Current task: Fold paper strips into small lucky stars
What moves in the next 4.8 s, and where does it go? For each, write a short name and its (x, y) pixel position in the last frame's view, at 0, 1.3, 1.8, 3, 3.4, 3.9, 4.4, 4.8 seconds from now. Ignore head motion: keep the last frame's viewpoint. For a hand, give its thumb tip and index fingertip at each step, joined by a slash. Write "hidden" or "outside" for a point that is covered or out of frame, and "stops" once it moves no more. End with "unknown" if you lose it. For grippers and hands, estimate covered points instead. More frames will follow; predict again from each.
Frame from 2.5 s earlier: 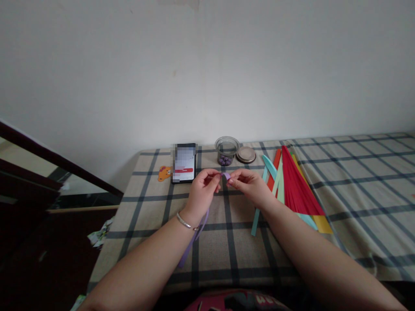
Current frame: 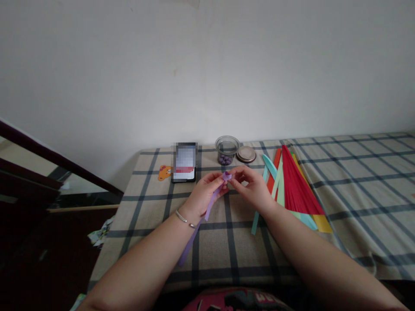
left hand: (227, 177)/(225, 176) (224, 176)/(224, 172) (224, 178)/(225, 174) (229, 179)/(229, 174) (228, 183)/(233, 173) (228, 179)/(227, 174) (228, 179)/(225, 178) (227, 178)/(227, 178)
right hand: (229, 179)/(228, 176) (229, 178)/(232, 182) (231, 175)/(232, 179) (235, 172)/(237, 176) (238, 171)/(241, 176) (231, 176)/(236, 180) (232, 176)/(238, 181) (231, 177)/(235, 180)

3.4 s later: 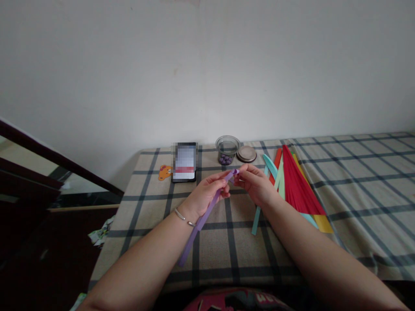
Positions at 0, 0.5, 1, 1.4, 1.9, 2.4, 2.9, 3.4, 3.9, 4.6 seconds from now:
left hand: (229, 182)/(234, 173) (229, 179)/(228, 174) (229, 178)/(226, 178) (228, 177)/(227, 178) (227, 178)/(226, 179) (230, 181)/(228, 176) (230, 181)/(227, 177) (228, 179)/(227, 176) (228, 178)/(225, 179) (229, 180)/(229, 178)
right hand: (239, 170)/(241, 175) (232, 176)/(236, 179) (233, 176)/(239, 180) (232, 176)/(235, 179) (234, 175)/(238, 180) (227, 179)/(234, 183) (229, 178)/(235, 181) (230, 175)/(234, 179) (230, 175)/(235, 179) (226, 179)/(232, 183)

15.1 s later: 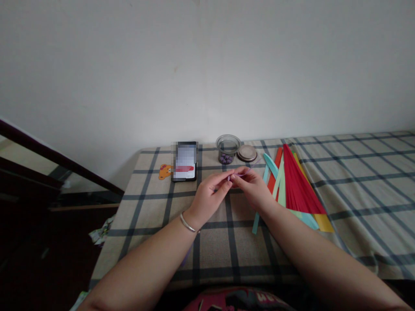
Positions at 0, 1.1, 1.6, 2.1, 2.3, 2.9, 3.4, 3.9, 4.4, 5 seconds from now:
left hand: (231, 183)/(235, 171) (227, 178)/(229, 175) (228, 178)/(230, 174) (228, 177)/(234, 175) (227, 178)/(235, 176) (226, 180)/(234, 175) (227, 180)/(230, 173) (227, 178)/(227, 177) (227, 178)/(229, 177) (229, 178)/(232, 176)

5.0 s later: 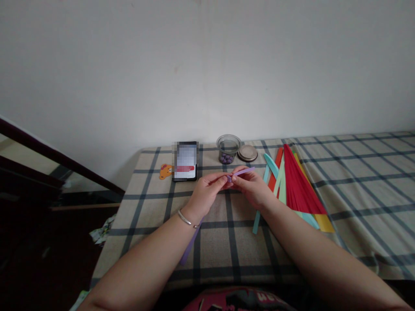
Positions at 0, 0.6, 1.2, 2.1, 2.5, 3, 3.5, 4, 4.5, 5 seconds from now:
right hand: (232, 178)/(234, 175) (229, 178)/(229, 172) (229, 176)/(232, 180) (230, 176)/(231, 180) (231, 176)/(232, 181) (231, 182)/(230, 182) (230, 183)/(232, 183) (229, 178)/(232, 179) stops

